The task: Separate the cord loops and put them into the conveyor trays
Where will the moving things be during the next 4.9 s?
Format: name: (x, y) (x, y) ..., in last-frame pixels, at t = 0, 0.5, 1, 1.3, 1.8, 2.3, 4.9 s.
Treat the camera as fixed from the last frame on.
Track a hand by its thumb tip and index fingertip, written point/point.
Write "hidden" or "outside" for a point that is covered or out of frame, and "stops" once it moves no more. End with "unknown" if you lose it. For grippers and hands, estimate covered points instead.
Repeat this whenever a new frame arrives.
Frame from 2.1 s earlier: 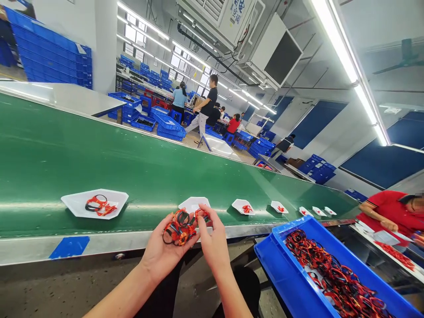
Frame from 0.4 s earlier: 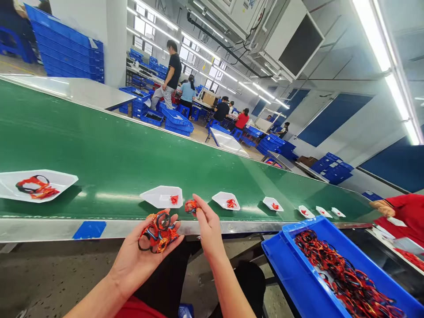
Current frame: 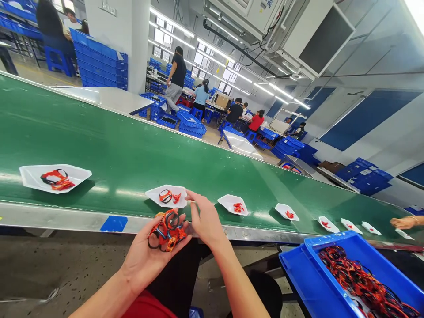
bunch of red and black cord loops: (168, 231) (173, 239) (177, 238) (174, 237) (176, 237) (173, 233) (278, 234)
red and black cord loop: hidden (196, 224) (204, 224) (206, 201) (190, 197) stops
red and black cord loop: hidden hidden hidden hidden hidden (188, 235) (206, 195)
left hand: (165, 218)/(170, 212) (173, 223)/(178, 215) (175, 222)/(179, 215) (172, 220)/(180, 215) (179, 222)/(187, 215) (176, 218)/(185, 215) (278, 230)/(270, 227)
right hand: (192, 205)/(183, 194) (199, 224)/(195, 233) (206, 224)/(202, 233) (210, 206)/(210, 202) (180, 254)/(180, 244) (191, 248)/(189, 238) (294, 199)/(286, 197)

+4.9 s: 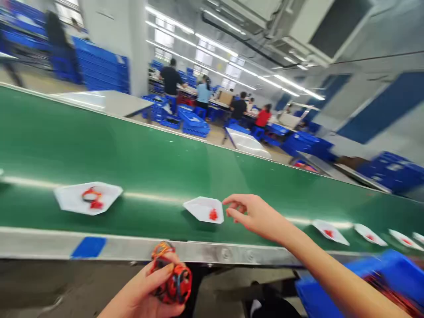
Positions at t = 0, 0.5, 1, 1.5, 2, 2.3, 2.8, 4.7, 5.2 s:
bunch of red and black cord loops: (171, 276) (126, 284) (131, 285) (128, 286) (131, 287) (138, 290) (148, 283) hidden hidden
red and black cord loop: hidden outside (180, 294) (176, 255) (117, 267) stops
red and black cord loop: hidden hidden hidden hidden hidden (139, 313) (204, 287) hidden hidden
left hand: (169, 268)/(169, 259) (136, 271)/(141, 260) (140, 276)/(144, 263) (140, 279)/(144, 265) (151, 286)/(159, 271) (169, 309)/(172, 289) (179, 305)/(181, 285) unknown
right hand: (230, 209)/(222, 206) (145, 315)/(144, 271) (198, 250)/(184, 262) (191, 231)/(180, 236) (159, 277)/(157, 256) (155, 309)/(143, 300) (199, 279)/(194, 278) unknown

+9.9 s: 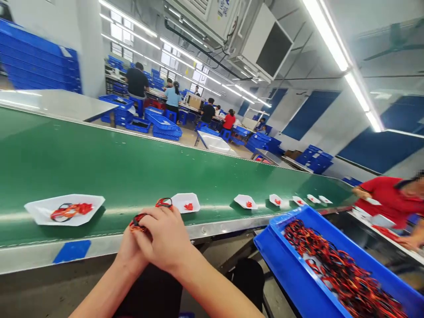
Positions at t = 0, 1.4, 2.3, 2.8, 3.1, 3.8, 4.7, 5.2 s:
bunch of red and black cord loops: (147, 219) (124, 254) (70, 262) (99, 268) (102, 268) (103, 267) (130, 272) (135, 268)
red and black cord loop: hidden (147, 228) (100, 206) (52, 211) stops
red and black cord loop: hidden hidden hidden (98, 249) (111, 248) (169, 206) outside outside
red and black cord loop: hidden hidden hidden hidden hidden hidden (151, 245) (164, 240)
right hand: (134, 234)/(137, 228) (170, 217)/(155, 219) (114, 213)/(116, 195) (124, 238)/(119, 243) (136, 235)/(132, 245) (176, 207)/(173, 211) (159, 242)/(149, 245) (175, 237)/(166, 243)

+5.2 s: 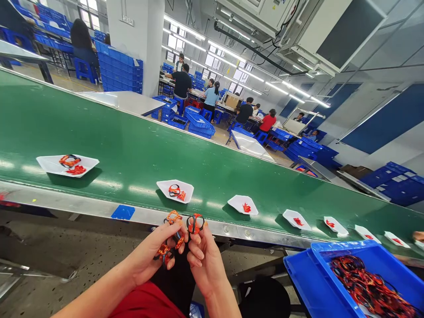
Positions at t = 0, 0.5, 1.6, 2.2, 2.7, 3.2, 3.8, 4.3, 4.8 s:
bunch of red and black cord loops: (170, 238) (173, 232) (172, 227) (161, 224) (162, 232) (168, 233) (166, 233) (170, 218) (177, 219)
red and black cord loop: (195, 223) (196, 227) (192, 229) (202, 194) (185, 192) stops
red and black cord loop: hidden hidden hidden hidden (173, 229) (191, 232) (228, 204) (220, 203) (220, 203)
red and black cord loop: hidden hidden hidden hidden hidden hidden hidden (178, 247) (213, 241)
left hand: (182, 224)/(187, 234) (188, 225)/(187, 233) (187, 230)/(188, 222) (162, 205)/(176, 206) (171, 214)/(183, 218) (183, 223)/(184, 232) (171, 208)/(183, 220) (170, 211)/(185, 217) (181, 217)/(190, 223)
right hand: (204, 224)/(195, 227) (205, 228)/(196, 232) (193, 244)/(193, 228) (201, 201)/(203, 191) (183, 226)/(177, 229) (192, 230)/(186, 234) (233, 202)/(232, 200) (185, 243)/(180, 245) (209, 237)/(204, 240)

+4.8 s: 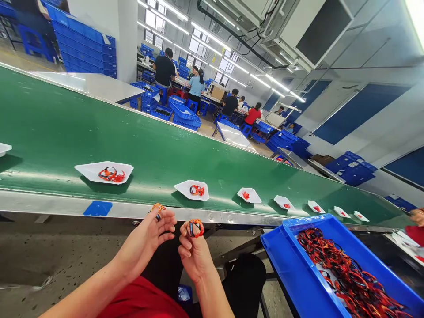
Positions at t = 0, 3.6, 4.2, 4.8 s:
bunch of red and black cord loops: (158, 211) (195, 184) (198, 198) (194, 210)
red and black cord loop: (195, 229) hidden (179, 181) (179, 181)
red and black cord loop: hidden hidden (214, 203) (229, 213)
right hand: (191, 225)/(187, 229) (191, 184)/(196, 175) (217, 211)/(215, 201) (235, 216)/(228, 218)

